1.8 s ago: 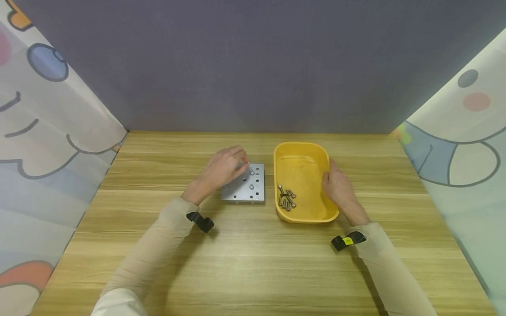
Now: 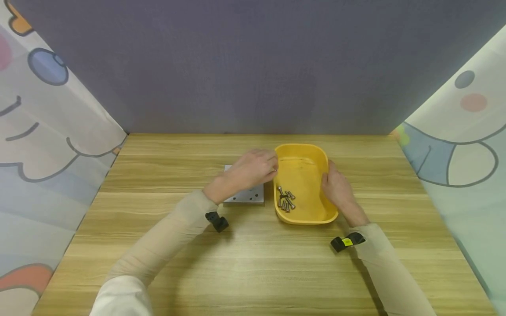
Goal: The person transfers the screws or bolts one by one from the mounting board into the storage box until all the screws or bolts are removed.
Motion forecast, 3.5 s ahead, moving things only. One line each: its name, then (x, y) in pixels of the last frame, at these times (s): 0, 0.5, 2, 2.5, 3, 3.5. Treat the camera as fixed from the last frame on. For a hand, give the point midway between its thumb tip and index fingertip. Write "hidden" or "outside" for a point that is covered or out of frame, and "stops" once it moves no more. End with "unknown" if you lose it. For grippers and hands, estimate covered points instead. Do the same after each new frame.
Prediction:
small silver bolt: (274, 170) (286, 179) (300, 189) (303, 195) hidden hidden
left hand: (277, 171) (286, 182) (294, 195) (291, 201) (296, 203) (305, 206)

